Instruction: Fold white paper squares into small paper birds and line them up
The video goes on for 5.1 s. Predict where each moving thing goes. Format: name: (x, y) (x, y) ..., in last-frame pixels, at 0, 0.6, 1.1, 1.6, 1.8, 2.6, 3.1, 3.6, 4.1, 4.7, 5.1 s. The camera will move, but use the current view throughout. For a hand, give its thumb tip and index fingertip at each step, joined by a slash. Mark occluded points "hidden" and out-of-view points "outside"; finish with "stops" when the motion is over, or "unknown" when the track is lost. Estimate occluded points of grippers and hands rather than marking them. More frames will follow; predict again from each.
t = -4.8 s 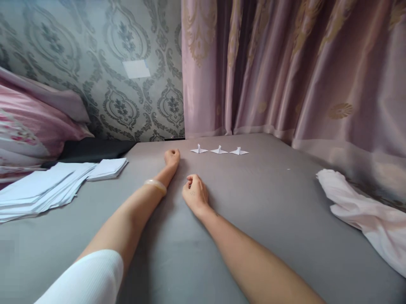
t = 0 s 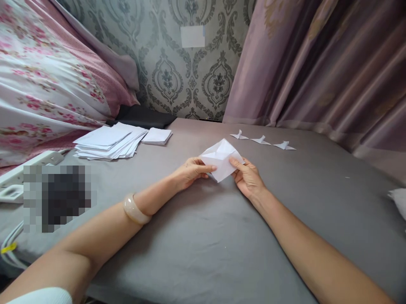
white paper square: (221, 160) (215, 171) (217, 170) (216, 171) (219, 171) (218, 171) (223, 171) (214, 166) (217, 170) stops
left hand: (217, 168)/(216, 163) (206, 177)/(210, 177) (208, 170)/(201, 175) (207, 171)/(202, 169) (207, 175)/(213, 176) (210, 176)/(205, 173) (218, 173)/(219, 171) (211, 163)/(208, 159) (210, 179)/(212, 177) (212, 172)/(207, 177) (212, 173)/(214, 173)
right hand: (230, 158)/(234, 156) (224, 179)/(220, 179) (226, 172)/(231, 179) (229, 173)/(232, 174) (227, 175)/(219, 174) (236, 178)/(230, 180) (237, 169)/(234, 168) (224, 175)/(217, 162) (218, 176)/(218, 178) (219, 172)/(225, 179) (220, 173)/(224, 174)

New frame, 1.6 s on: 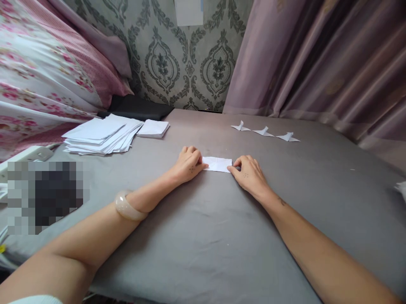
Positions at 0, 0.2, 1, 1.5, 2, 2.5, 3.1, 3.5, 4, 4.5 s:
left hand: (207, 165)/(202, 163) (208, 169)/(213, 170) (211, 170)/(205, 167) (219, 168)/(220, 165) (211, 157)/(208, 152) (211, 173)/(213, 172) (212, 166)/(207, 171) (213, 167)/(214, 167) (215, 170)/(211, 171) (210, 172)/(209, 171)
right hand: (230, 166)/(233, 168) (229, 169)/(219, 168) (238, 172)/(232, 174) (239, 162)/(236, 162) (225, 169)/(218, 156) (219, 170)/(219, 172) (220, 166)/(226, 173) (221, 167)/(225, 168) (222, 169)/(216, 165) (222, 169)/(217, 170)

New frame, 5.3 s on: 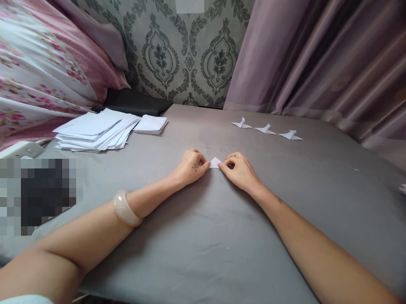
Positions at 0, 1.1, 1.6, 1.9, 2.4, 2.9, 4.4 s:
left hand: (209, 163)/(206, 168) (209, 165)/(204, 166) (206, 165)/(205, 165) (212, 165)/(212, 165) (213, 172)/(215, 168) (213, 172)/(215, 165) (221, 165)/(219, 156)
right hand: (220, 164)/(223, 169) (222, 166)/(225, 171) (229, 168)/(228, 166) (233, 166)/(227, 162) (222, 172)/(224, 162) (223, 172)/(226, 168) (226, 152)/(223, 155)

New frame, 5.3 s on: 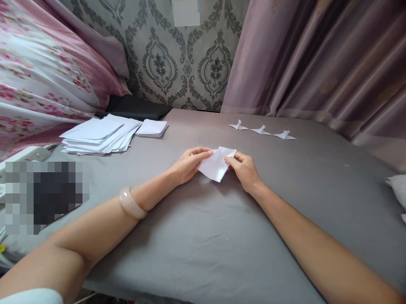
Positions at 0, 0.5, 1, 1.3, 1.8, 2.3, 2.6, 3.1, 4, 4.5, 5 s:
white paper square: (216, 164) (213, 156) (209, 162) (208, 163) (207, 163) (211, 161) (211, 160) (211, 160) (211, 160) (210, 158) (210, 158)
left hand: (214, 153)/(214, 153) (210, 152)/(204, 153) (204, 159)/(198, 152) (201, 159)/(193, 145) (201, 156)/(197, 147) (209, 173)/(209, 173) (210, 167)/(207, 171) (211, 167)/(209, 169) (211, 167)/(209, 169) (210, 165)/(204, 167) (202, 163)/(202, 165)
right hand: (224, 158)/(221, 157) (220, 159)/(222, 153) (226, 165)/(221, 157) (224, 169)/(215, 166) (219, 170)/(216, 173) (220, 174)/(221, 178) (222, 172)/(222, 176) (222, 172)/(223, 176) (230, 168)/(228, 168) (215, 178)/(211, 173) (214, 179)/(211, 172)

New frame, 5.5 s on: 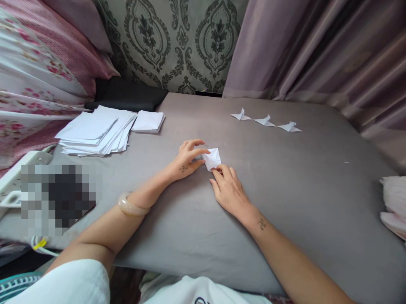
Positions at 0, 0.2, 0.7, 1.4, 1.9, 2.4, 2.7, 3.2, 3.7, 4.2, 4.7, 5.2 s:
left hand: (204, 160)/(208, 154) (207, 162)/(207, 153) (208, 171)/(213, 172) (213, 171)/(209, 171) (214, 171)/(210, 173) (209, 175)/(212, 173) (208, 176)/(219, 172) (202, 173)/(207, 177) (201, 172)/(208, 176) (201, 169)/(211, 168) (204, 168)/(206, 172) (214, 170)/(210, 173)
right hand: (213, 180)/(209, 171) (213, 180)/(209, 172) (222, 177)/(214, 175) (222, 171)/(215, 167) (223, 171)/(218, 170) (224, 174)/(219, 174) (234, 171)/(225, 170) (217, 171)/(219, 168) (223, 172)/(223, 167) (220, 169)/(220, 169) (226, 172)/(219, 172) (223, 176)/(223, 177)

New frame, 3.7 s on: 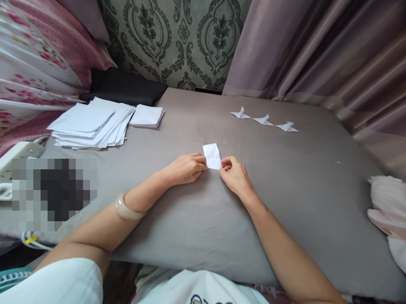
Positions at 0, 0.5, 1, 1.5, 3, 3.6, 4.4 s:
left hand: (201, 168)/(207, 173) (201, 165)/(210, 164) (204, 164)/(206, 169) (213, 167)/(209, 169) (215, 165)/(213, 167) (201, 163)/(205, 164) (208, 155)/(205, 148)
right hand: (222, 169)/(222, 164) (219, 166)/(220, 166) (225, 169)/(218, 169) (222, 173)/(222, 174) (228, 173)/(218, 169) (223, 179)/(214, 173) (217, 178)/(213, 168)

